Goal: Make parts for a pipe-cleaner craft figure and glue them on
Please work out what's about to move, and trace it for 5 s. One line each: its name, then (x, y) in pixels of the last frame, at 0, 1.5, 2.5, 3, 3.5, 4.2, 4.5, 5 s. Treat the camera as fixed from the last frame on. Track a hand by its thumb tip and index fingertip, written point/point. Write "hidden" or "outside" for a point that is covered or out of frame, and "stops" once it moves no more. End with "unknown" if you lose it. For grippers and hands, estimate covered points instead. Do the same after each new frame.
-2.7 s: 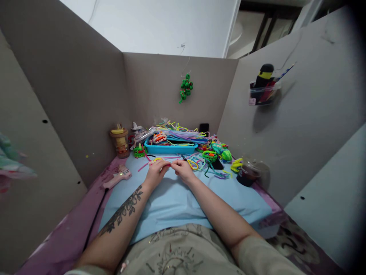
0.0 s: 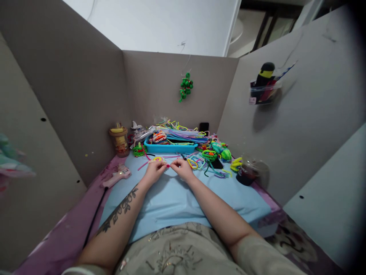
small pink pipe-cleaner coil: (169, 166) (168, 165) (198, 154) (219, 158) (181, 152) (179, 154) stops
pink hot glue gun: (117, 176) (117, 176) hidden hidden (132, 148) (163, 177) stops
right hand: (171, 165)/(172, 167) (170, 164)/(171, 167) (197, 153)/(196, 158) (219, 158)/(215, 161) (180, 154)/(182, 156) (180, 155)/(181, 156) stops

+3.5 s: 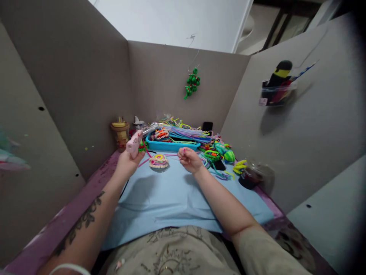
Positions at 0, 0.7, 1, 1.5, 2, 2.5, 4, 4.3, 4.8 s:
small pink pipe-cleaner coil: (184, 151) (181, 153) (180, 154) (180, 154) (180, 154) (179, 154) (163, 163) stops
pink hot glue gun: (134, 144) (163, 175) (163, 175) (162, 175) (162, 175) (160, 173) (113, 168) stops
left hand: (144, 152)/(141, 146) (158, 182)/(156, 178) (158, 182)/(154, 179) (157, 182)/(153, 179) (157, 183)/(154, 180) (159, 182)/(160, 174) (161, 161)/(161, 160) stops
right hand: (184, 153)/(185, 155) (182, 154)/(183, 155) (181, 155)/(182, 156) (180, 155)/(182, 156) (180, 156)/(182, 157) (180, 156)/(181, 158) (164, 163)/(165, 167) (164, 163)/(164, 166) (165, 163)/(163, 163)

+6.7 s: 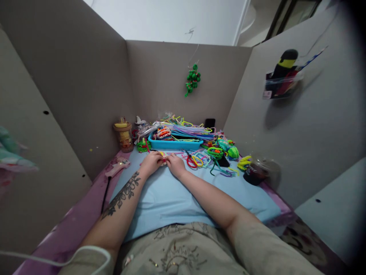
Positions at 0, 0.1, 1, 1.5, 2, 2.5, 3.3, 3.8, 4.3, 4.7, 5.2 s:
left hand: (163, 160)/(164, 161) (163, 160)/(164, 161) (164, 160)/(164, 158) (163, 160)/(164, 159) (164, 160)/(163, 158) (164, 159)/(165, 158) (152, 157)/(153, 151) (146, 159)/(150, 151) (145, 158)/(148, 154) (152, 158)/(152, 155) (151, 159)/(154, 157)
right hand: (167, 160)/(166, 160) (166, 161)/(165, 160) (168, 159)/(165, 157) (167, 158)/(166, 157) (166, 159)/(166, 158) (166, 159)/(165, 159) (170, 164)/(165, 159) (173, 165)/(169, 165) (176, 161)/(171, 158) (169, 159)/(166, 159) (165, 158)/(164, 158)

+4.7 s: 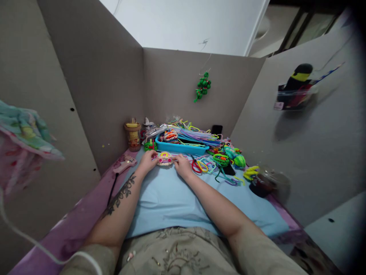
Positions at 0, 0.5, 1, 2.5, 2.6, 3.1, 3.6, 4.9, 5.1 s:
left hand: (158, 159)/(158, 156) (157, 160)/(159, 158) (159, 159)/(157, 155) (168, 158)/(169, 158) (168, 158)/(169, 158) (172, 162)/(169, 156) (172, 163)/(169, 153) (172, 164)/(170, 155) (171, 165)/(171, 155)

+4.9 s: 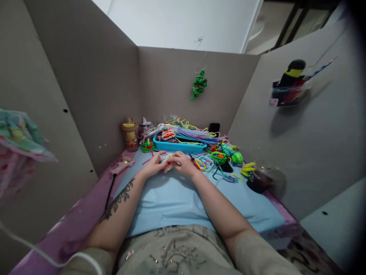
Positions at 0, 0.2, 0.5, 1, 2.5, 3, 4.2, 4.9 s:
left hand: (169, 164)/(168, 154) (168, 165)/(168, 155) (167, 165)/(169, 155) (168, 165)/(168, 156) (168, 164)/(168, 156) (165, 157)/(162, 150) (162, 159)/(162, 154) (166, 171)/(164, 153)
right hand: (172, 163)/(166, 162) (171, 163)/(166, 163) (169, 164)/(166, 164) (169, 164)/(167, 165) (168, 165)/(166, 166) (171, 158)/(172, 156) (174, 162)/(172, 152) (168, 165)/(168, 159)

